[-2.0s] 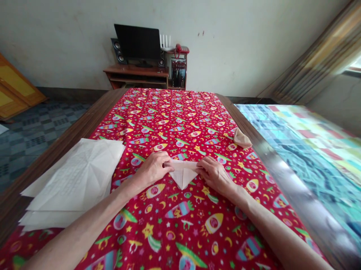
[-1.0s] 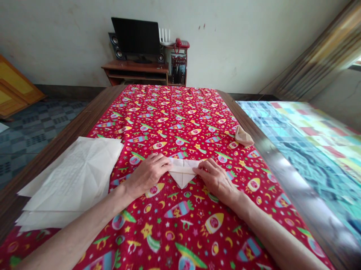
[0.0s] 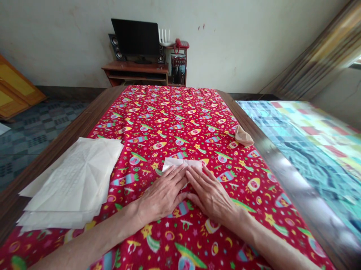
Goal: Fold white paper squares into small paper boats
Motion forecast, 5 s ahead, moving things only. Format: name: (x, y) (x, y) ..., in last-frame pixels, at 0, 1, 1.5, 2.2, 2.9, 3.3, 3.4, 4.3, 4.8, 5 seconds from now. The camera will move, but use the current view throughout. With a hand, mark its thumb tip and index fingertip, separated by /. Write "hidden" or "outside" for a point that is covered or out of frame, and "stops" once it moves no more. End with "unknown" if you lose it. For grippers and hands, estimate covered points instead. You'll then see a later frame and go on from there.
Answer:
folded white paper: (183, 166) (182, 170) (183, 171) (185, 157) (182, 164) stops
left hand: (188, 194)/(193, 176) (168, 171)/(169, 171) (175, 169)/(175, 158) (173, 154)/(176, 158) (168, 170)/(168, 172) (168, 164)/(165, 169) (168, 164)/(163, 169) (184, 185)/(195, 172) (179, 184)/(188, 170) (173, 183)/(183, 171)
right hand: (190, 193)/(186, 173) (195, 174)/(196, 175) (193, 171)/(193, 155) (203, 160)/(198, 160) (198, 174)/(196, 176) (197, 166)/(200, 171) (197, 166)/(200, 172) (198, 171)/(190, 160) (189, 194)/(188, 171) (193, 192)/(191, 171)

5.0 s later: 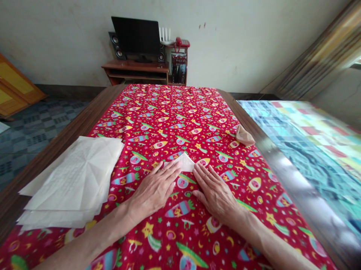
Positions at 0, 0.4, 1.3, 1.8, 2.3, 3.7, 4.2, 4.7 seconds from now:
folded white paper: (184, 163) (183, 164) (183, 161) (183, 161) (182, 161) (177, 162) (184, 166) (183, 172)
left hand: (174, 182)/(185, 170) (159, 177)/(167, 168) (177, 169)/(179, 166) (175, 170)/(177, 168) (176, 169)/(176, 167) (179, 166)/(184, 151) (172, 167)/(182, 154) (173, 169)/(185, 160)
right hand: (194, 191)/(192, 170) (198, 181)/(193, 171) (184, 172)/(188, 169) (185, 172)/(188, 169) (188, 171)/(188, 169) (185, 170)/(184, 165) (195, 165)/(189, 160) (192, 170)/(188, 164)

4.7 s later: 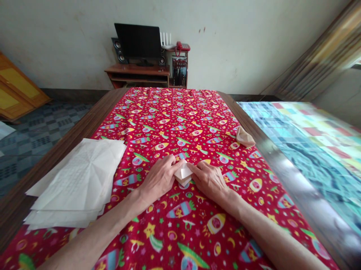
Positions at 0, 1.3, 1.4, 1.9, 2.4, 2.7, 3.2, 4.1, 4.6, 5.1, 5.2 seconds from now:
left hand: (174, 171)/(185, 161) (180, 187)/(185, 185) (179, 185)/(184, 183) (175, 180)/(179, 178) (174, 180)/(178, 176) (171, 183)/(176, 178) (178, 175)/(179, 177) (178, 171)/(173, 175) (180, 177)/(187, 171) (173, 184)/(188, 174) (173, 184)/(188, 174)
right hand: (193, 172)/(188, 165) (196, 173)/(191, 169) (196, 172)/(191, 169) (196, 177)/(191, 178) (197, 178)/(191, 178) (197, 178)/(191, 179) (195, 177)/(193, 177) (194, 170)/(198, 174) stops

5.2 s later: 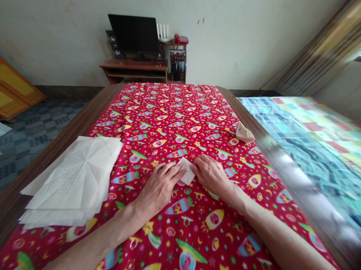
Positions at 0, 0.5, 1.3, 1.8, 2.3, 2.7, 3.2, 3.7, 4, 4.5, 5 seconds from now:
folded white paper: (186, 171) (184, 168) (183, 171) (184, 169) (186, 167) (181, 170) (181, 170) (179, 170) (179, 169) (178, 167) (178, 166)
left hand: (171, 181)/(187, 171) (171, 181)/(186, 170) (168, 168)/(172, 167) (180, 163)/(177, 172) (183, 167)/(183, 157) (175, 166)/(179, 155) (170, 178)/(180, 175) (165, 182)/(179, 175) (173, 177)/(179, 170) (173, 179)/(176, 175) (171, 172)/(173, 173)
right hand: (193, 165)/(196, 169) (191, 185)/(180, 172) (195, 179)/(188, 171) (185, 176)/(184, 174) (192, 159)/(195, 163) (190, 168)/(190, 168) (190, 170)/(187, 172) (188, 178)/(183, 176) (186, 183)/(182, 177) (186, 176)/(182, 176) (187, 174)/(184, 174)

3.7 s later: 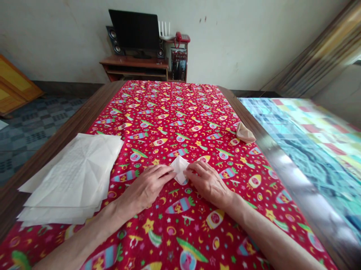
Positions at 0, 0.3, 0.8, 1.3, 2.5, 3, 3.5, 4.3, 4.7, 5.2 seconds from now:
left hand: (166, 181)/(180, 175) (174, 177)/(180, 169) (174, 178)/(177, 174) (171, 171)/(173, 172) (172, 170)/(182, 159) (178, 182)/(186, 165) (172, 183)/(181, 166) (165, 171)/(168, 170) (174, 165)/(170, 172) (175, 161)/(173, 169)
right hand: (189, 177)/(184, 175) (187, 183)/(183, 176) (187, 175)/(183, 175) (188, 173)/(185, 173) (185, 163)/(192, 168) (186, 170)/(182, 167) (196, 180)/(182, 172) (195, 176)/(185, 171) (186, 175)/(184, 168) (184, 171)/(183, 167)

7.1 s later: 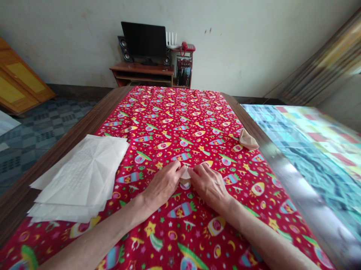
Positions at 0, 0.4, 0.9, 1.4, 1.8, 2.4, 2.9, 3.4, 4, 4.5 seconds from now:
folded white paper: (186, 175) (186, 177) (185, 178) (185, 179) (185, 179) (184, 179) (181, 167) (186, 171) stops
left hand: (182, 174)/(186, 173) (179, 177)/(186, 173) (176, 184)/(182, 181) (179, 178)/(177, 182) (181, 177)/(176, 181) (177, 176)/(173, 179) (174, 166)/(175, 168) (182, 174)/(182, 175) (178, 173)/(177, 176) (179, 173)/(174, 176)
right hand: (192, 176)/(190, 174) (193, 178)/(187, 169) (194, 182)/(188, 175) (193, 179)/(192, 182) (191, 178)/(194, 182) (192, 178)/(195, 182) (187, 177)/(186, 182) (193, 175)/(190, 177) (191, 175)/(191, 177) (187, 173)/(193, 176)

